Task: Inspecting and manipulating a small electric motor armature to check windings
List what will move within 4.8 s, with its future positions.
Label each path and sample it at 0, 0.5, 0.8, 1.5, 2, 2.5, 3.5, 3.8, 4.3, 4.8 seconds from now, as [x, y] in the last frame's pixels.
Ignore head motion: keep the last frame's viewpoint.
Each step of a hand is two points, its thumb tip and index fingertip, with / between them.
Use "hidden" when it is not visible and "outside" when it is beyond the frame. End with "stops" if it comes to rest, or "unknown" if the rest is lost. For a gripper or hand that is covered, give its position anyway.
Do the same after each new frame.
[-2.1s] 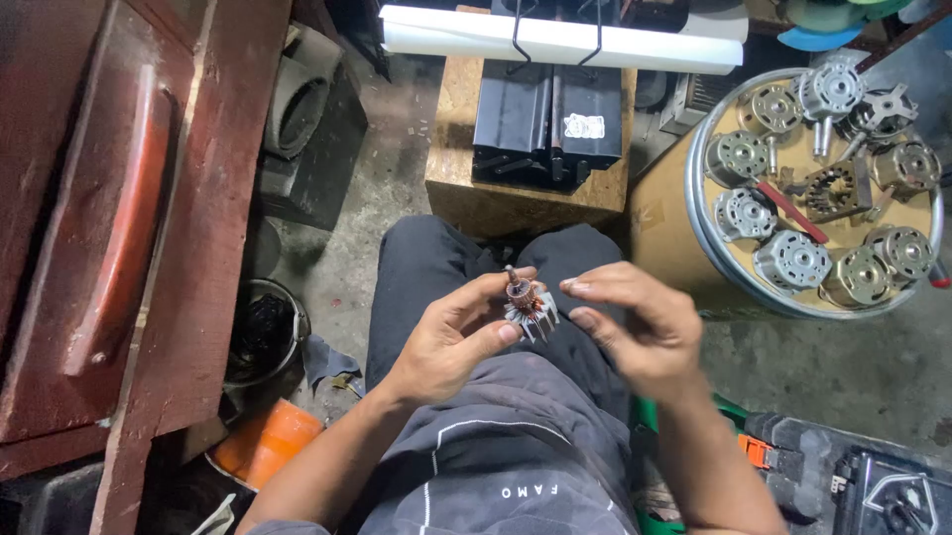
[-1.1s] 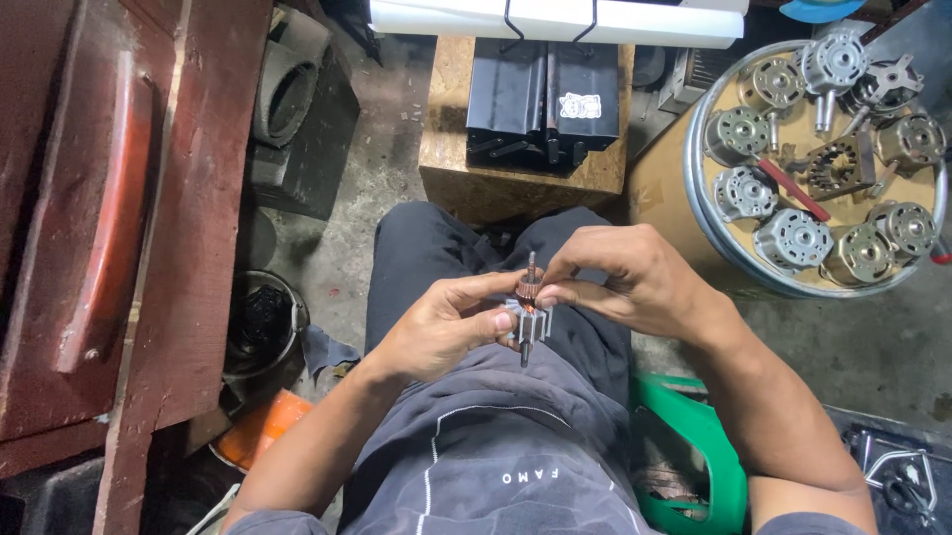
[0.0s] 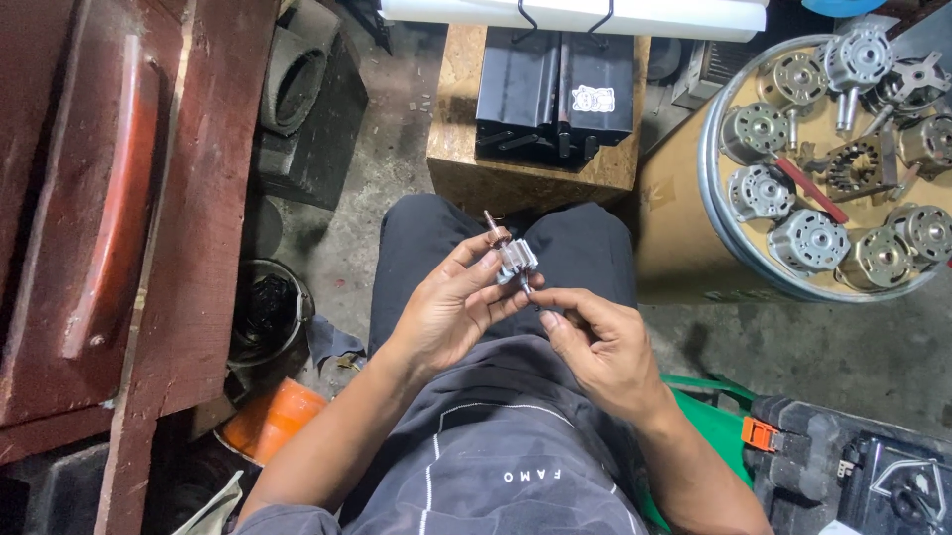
small motor armature with copper windings: [515, 257] [514, 261] [510, 258] [520, 266] [523, 269] [520, 267] [506, 260] [500, 256] [517, 278] [518, 281]
left hand: [499, 255]/[507, 236] [496, 255]/[504, 243] [493, 248]/[505, 243] [504, 258]/[513, 246] [511, 269]/[512, 251] [509, 270]/[518, 254] [496, 259]/[503, 250] [488, 255]/[496, 246] [514, 268]/[511, 269] [518, 267]/[513, 273]
right hand: [547, 319]/[532, 301] [523, 331]/[502, 310] [556, 302]/[540, 266] [560, 291]/[538, 270] [558, 297]/[535, 270] [553, 308]/[528, 281] [515, 339]/[528, 304] [522, 337]/[524, 340] [550, 280]/[542, 275] [543, 257]/[537, 255]

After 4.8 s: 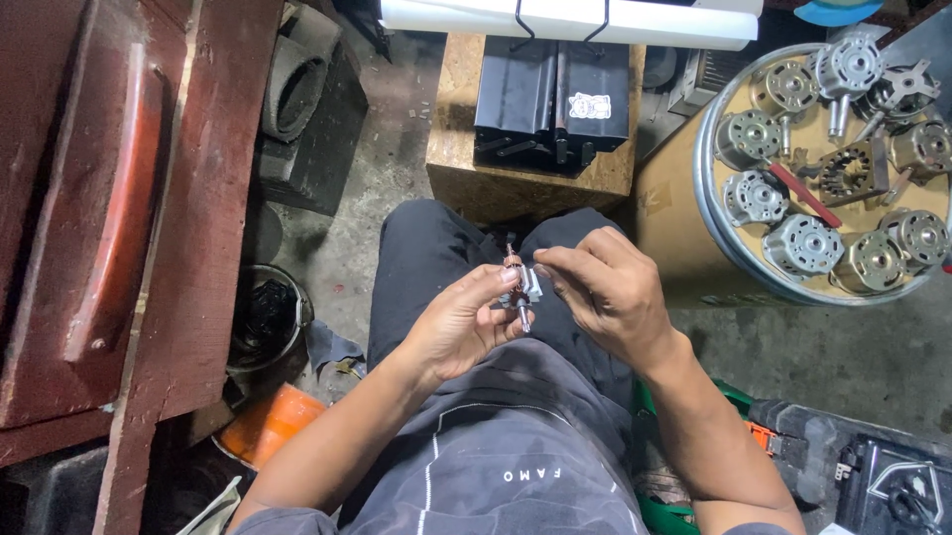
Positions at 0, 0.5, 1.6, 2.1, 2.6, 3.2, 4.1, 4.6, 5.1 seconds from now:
small motor armature with copper windings: [519, 285] [520, 288] [519, 258] [524, 228] [524, 203] [522, 197] [513, 180] stops
left hand: [518, 271]/[514, 277] [520, 275]/[515, 278] [530, 285]/[517, 233] [516, 250]/[523, 199] [513, 222]/[528, 178] [510, 210]/[529, 171] [492, 194]/[524, 161] [490, 190]/[525, 165] [490, 184]/[518, 171]
right hand: [544, 262]/[538, 259] [545, 260]/[539, 258] [550, 238]/[548, 233] [556, 199]/[554, 196] [558, 170]/[558, 166] [560, 160]/[562, 155] [560, 171]/[561, 172] [540, 171]/[533, 162] [541, 195]/[533, 189]

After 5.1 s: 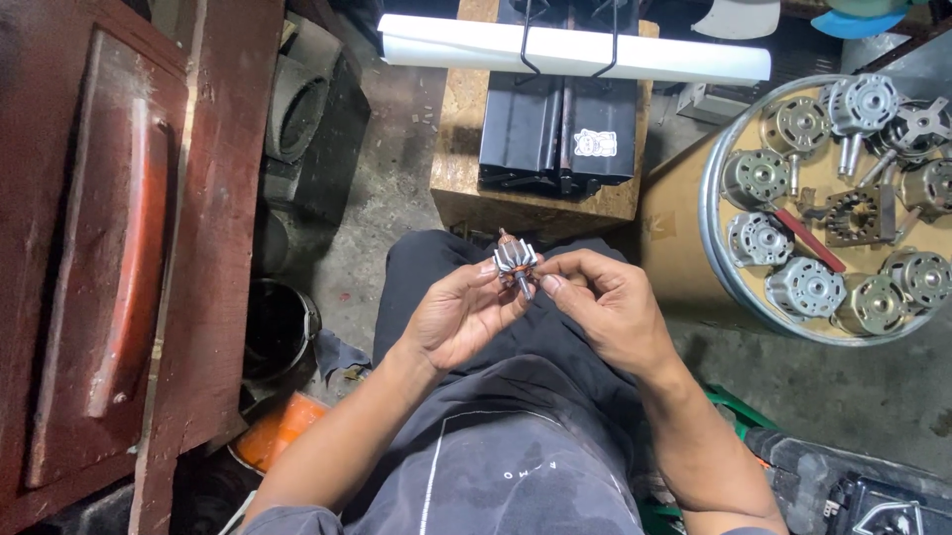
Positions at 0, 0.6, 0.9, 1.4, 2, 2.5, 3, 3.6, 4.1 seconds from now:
small motor armature with copper windings: [515, 260] [512, 260] [510, 263] [509, 266] [507, 282] [508, 283] [514, 292] stops
left hand: [495, 269]/[523, 250] [491, 268]/[516, 252] [490, 268]/[517, 251] [491, 267]/[516, 255] [501, 271]/[511, 271] [505, 277]/[508, 276] [524, 305]/[516, 268] [513, 317]/[516, 265] [509, 321]/[520, 272]
right hand: [546, 283]/[538, 275] [548, 294]/[540, 283] [546, 297]/[538, 281] [543, 297]/[531, 287] [527, 268]/[525, 266] [531, 259]/[527, 255] [532, 270]/[531, 267] [547, 273]/[547, 270] [551, 277]/[562, 277]

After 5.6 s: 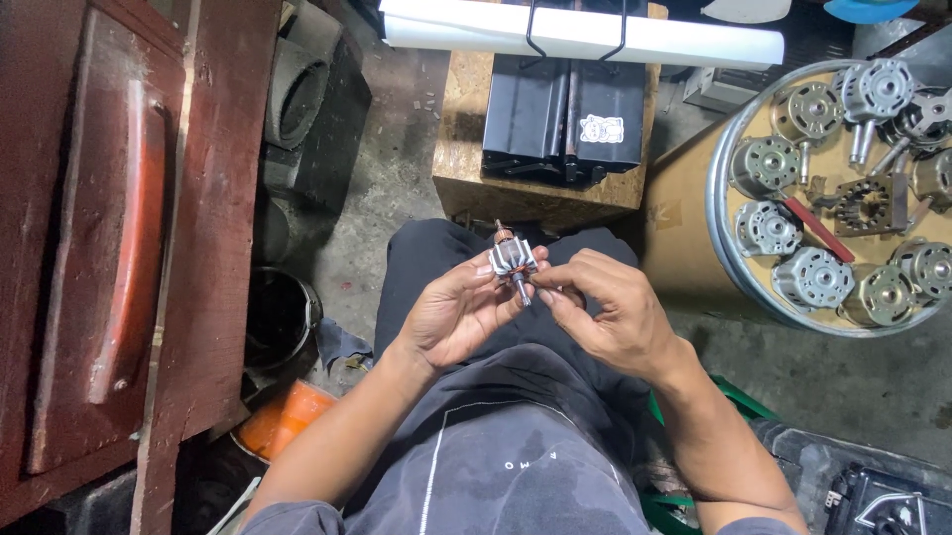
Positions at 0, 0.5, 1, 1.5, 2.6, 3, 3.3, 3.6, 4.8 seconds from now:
small motor armature with copper windings: [512, 259] [504, 270] [507, 278] [514, 282] [517, 293] [515, 291] [509, 287] [505, 265] [506, 275]
left hand: [495, 273]/[521, 242] [495, 267]/[499, 265] [508, 270]/[510, 271] [517, 277]/[514, 272] [506, 317]/[522, 266] [505, 315]/[518, 263] [493, 308]/[510, 252] [485, 282]/[508, 242] [501, 266]/[509, 265]
right hand: [545, 287]/[532, 283] [531, 281]/[524, 278] [530, 267]/[531, 264] [537, 259]/[535, 257] [555, 264]/[569, 271] [554, 267]/[568, 274] [551, 275]/[558, 281] [548, 286]/[540, 281] [530, 276]/[531, 277]

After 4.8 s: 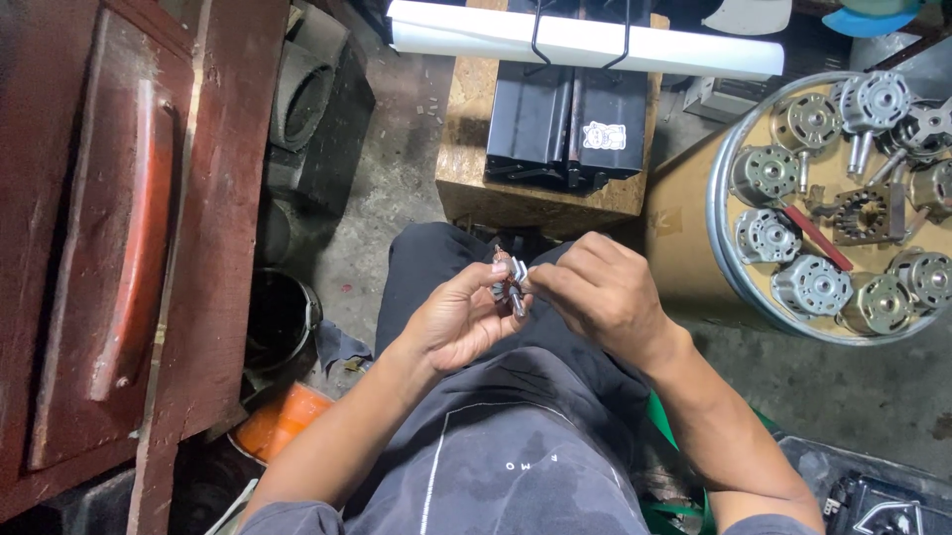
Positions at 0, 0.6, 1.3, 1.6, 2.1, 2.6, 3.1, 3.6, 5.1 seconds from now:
small motor armature with copper windings: [510, 275] [513, 280] [517, 289] [518, 290] [518, 293] [518, 295] [507, 265] [509, 264] [518, 284]
left hand: [505, 267]/[513, 266] [513, 274]/[512, 274] [514, 312]/[514, 269] [506, 316]/[517, 270] [509, 318]/[519, 275] [507, 318]/[519, 277] [489, 281]/[511, 246] [486, 278]/[521, 251] [512, 276]/[520, 273]
right hand: [535, 275]/[535, 277] [541, 263]/[540, 263] [538, 264]/[546, 264] [548, 268]/[568, 275] [553, 269]/[573, 276] [556, 269]/[576, 275] [550, 275]/[559, 286] [549, 287]/[543, 288] [540, 272]/[541, 269]

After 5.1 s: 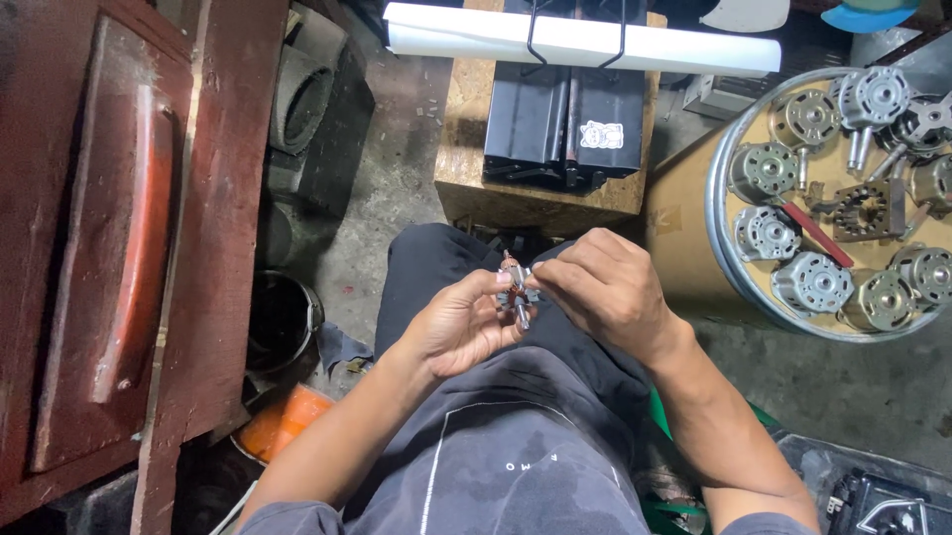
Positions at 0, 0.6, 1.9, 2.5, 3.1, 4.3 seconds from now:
small motor armature with copper windings: [515, 285] [518, 288] [518, 290] [518, 300] [504, 265] [511, 281]
left hand: [509, 277]/[518, 274] [518, 281]/[517, 281] [512, 320]/[517, 269] [511, 326]/[518, 277] [488, 278]/[507, 247] [510, 279]/[507, 277]
right hand: [536, 274]/[537, 270] [542, 269]/[543, 265] [559, 261]/[568, 265] [556, 266]/[588, 276] [543, 282]/[566, 298] [537, 281]/[533, 281]

